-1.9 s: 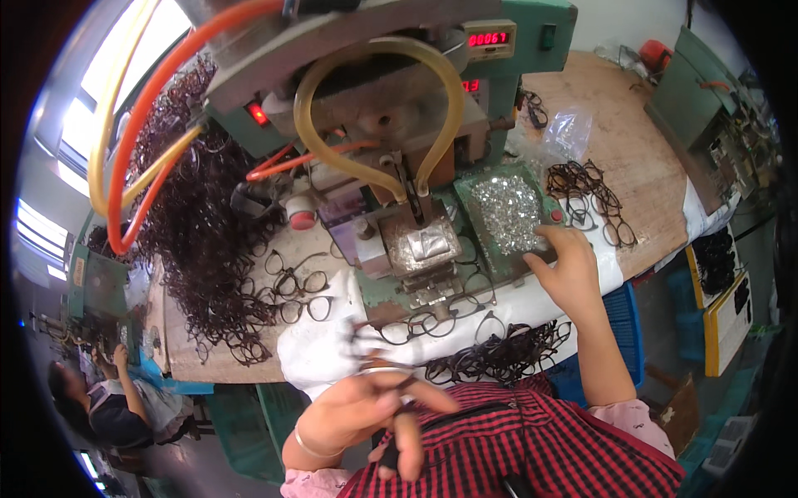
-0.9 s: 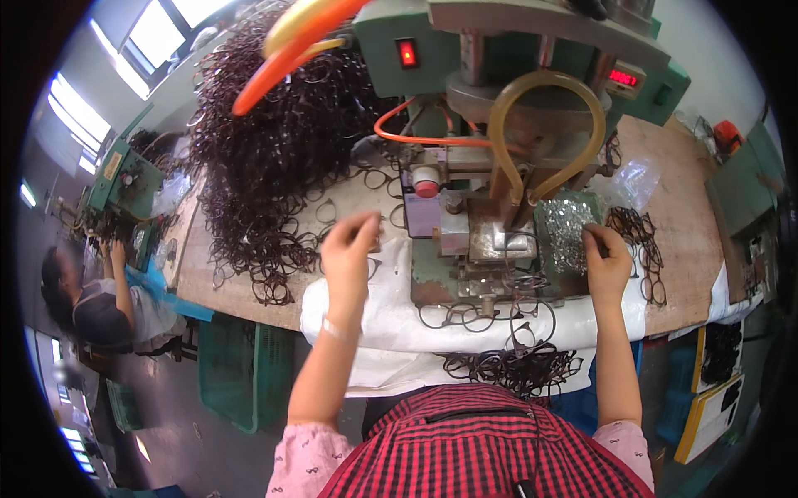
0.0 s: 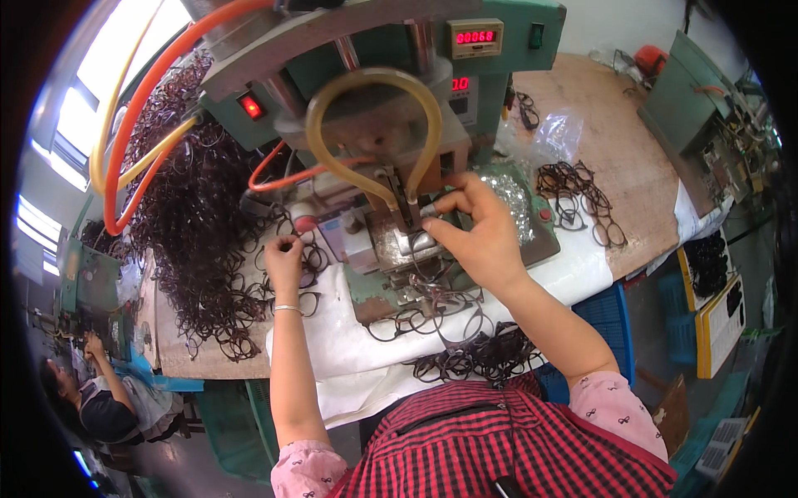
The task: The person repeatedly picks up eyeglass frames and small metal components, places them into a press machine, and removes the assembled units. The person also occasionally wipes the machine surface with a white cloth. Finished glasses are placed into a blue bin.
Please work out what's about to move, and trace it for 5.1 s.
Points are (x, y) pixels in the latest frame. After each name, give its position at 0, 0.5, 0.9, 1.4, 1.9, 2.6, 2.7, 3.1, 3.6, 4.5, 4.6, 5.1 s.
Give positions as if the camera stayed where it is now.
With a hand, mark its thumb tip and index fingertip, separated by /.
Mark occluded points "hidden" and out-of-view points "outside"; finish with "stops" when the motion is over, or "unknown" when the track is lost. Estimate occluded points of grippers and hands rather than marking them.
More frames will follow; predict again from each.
dark eyeglass frame: (289, 239) (288, 287) (440, 275) (457, 280) (457, 280) hidden hidden hidden hidden hidden hidden hidden
dark eyeglass frame: hidden hidden hidden hidden (297, 249) (249, 230) (302, 312) (428, 275) (447, 282) (447, 282) hidden hidden
tortoiseshell eyeglass frame: hidden hidden hidden hidden hidden hidden hidden hidden hidden (257, 249) (248, 247) (288, 282)
dark eyeglass frame: hidden hidden hidden hidden hidden hidden hidden hidden hidden (289, 275) (290, 282) (381, 282)
left hand: (297, 240)/(294, 240) (311, 297)/(305, 282) (434, 299)/(451, 293) (271, 271)/(263, 261) (292, 235)/(291, 241) (265, 249)/(260, 237) (334, 291)/(335, 285) (433, 303)/(433, 310) (276, 282)/(273, 273) (235, 262)/(242, 257) (227, 261)/(233, 253) (285, 303)/(255, 296)
right hand: (426, 227)/(437, 184) (487, 232)/(488, 210) (511, 216)/(516, 210) (519, 226)/(520, 218) (516, 244)/(513, 236) (426, 241)/(429, 201) (468, 238)/(465, 211) (510, 218)/(513, 212) (515, 215)/(515, 206) (427, 227)/(440, 189) (414, 230)/(424, 188) (402, 236)/(418, 193)

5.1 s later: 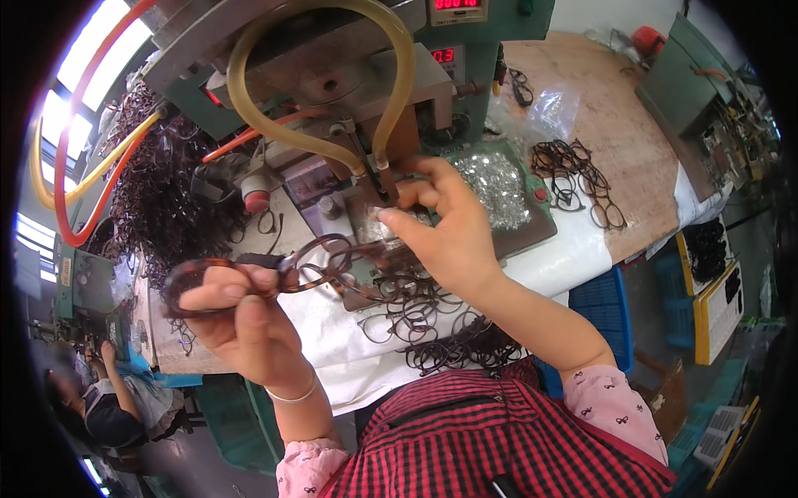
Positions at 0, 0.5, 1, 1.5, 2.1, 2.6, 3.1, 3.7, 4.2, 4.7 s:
tortoiseshell eyeglass frame: (256, 274) (240, 192) (226, 225) (240, 258) (387, 272) (421, 255) (428, 272) (428, 272) hidden hidden
dark eyeglass frame: (362, 268) (332, 209) (260, 242) hidden hidden hidden hidden hidden hidden hidden
dark eyeglass frame: hidden hidden hidden hidden hidden hidden (277, 259) (266, 238) (235, 199) (427, 257)
left hand: (258, 295)/(228, 289) (243, 222)/(229, 219) (218, 234)/(219, 234) (244, 268)/(220, 264) (389, 299)/(389, 303) (424, 290)/(429, 292) (255, 261)/(256, 252) (265, 240)/(269, 243) (237, 221)/(232, 217) (424, 289)/(424, 289)
right hand: (387, 217)/(403, 169) (488, 199)/(490, 188) (499, 189)/(497, 179) (402, 212)/(416, 194) (498, 228)/(501, 207) (484, 205)/(485, 193) (496, 188)/(493, 179) (437, 203)/(435, 178) (405, 218)/(413, 170) (500, 195)/(505, 188)

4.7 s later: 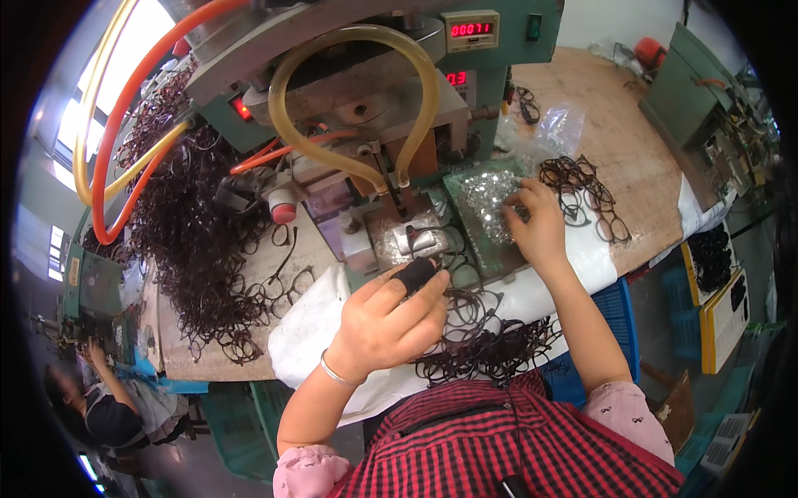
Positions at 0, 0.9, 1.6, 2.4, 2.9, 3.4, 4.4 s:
brown round eyeglass frame: (293, 289) (292, 285) (272, 282) (326, 339) (312, 359) (328, 348) (345, 328)
left hand: (439, 302)/(440, 302) (290, 282)/(289, 281) (280, 275)/(278, 279) (399, 355)/(399, 290) (381, 364)/(364, 339) (399, 363)/(389, 331) (398, 323)/(382, 293)
right hand: (510, 213)/(515, 205) (521, 220)/(519, 212) (426, 225)/(434, 177) (432, 348)/(418, 349) (426, 385)/(412, 386) (437, 398)/(423, 407) (481, 300)/(468, 292)

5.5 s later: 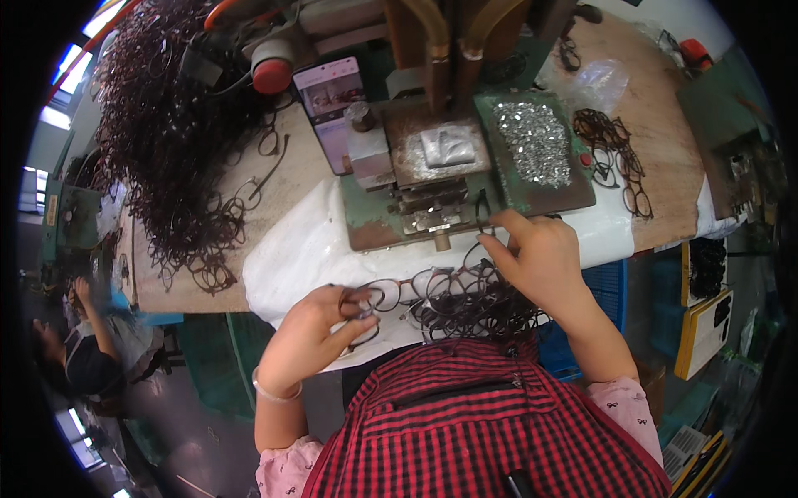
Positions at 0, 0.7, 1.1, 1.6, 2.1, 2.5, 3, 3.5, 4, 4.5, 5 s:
brown round eyeglass frame: (359, 314) (341, 317) (314, 332) (332, 329) (463, 206) (465, 216) (453, 214) (487, 218) (487, 218) (487, 218) hidden
dark eyeglass temple arm: (271, 168) (271, 168) (271, 168) (271, 168) (271, 168) (271, 168) (271, 168) (271, 168) (286, 179) (299, 191) (335, 221)
bunch of dark eyeglass frames: (455, 284) (487, 289) (494, 296) stops
left hand: (370, 325)/(374, 316) (341, 310)/(372, 331) (303, 319)/(342, 332) (322, 319)/(364, 334) (456, 176)/(508, 227) (462, 184)/(512, 230) (435, 204)/(479, 243) (275, 187)/(272, 164) (259, 172)/(260, 166) (259, 178)/(256, 178) (250, 167)/(248, 172)
right hand: (490, 245)/(502, 235) (430, 297)/(413, 270) (420, 269)/(409, 251) (423, 269)/(424, 267) (565, 165)/(565, 154) (574, 136)/(575, 128) (602, 169)/(602, 167) (539, 160)/(544, 152) (564, 179)/(566, 171) (590, 201)/(591, 193) (466, 141)/(469, 111)

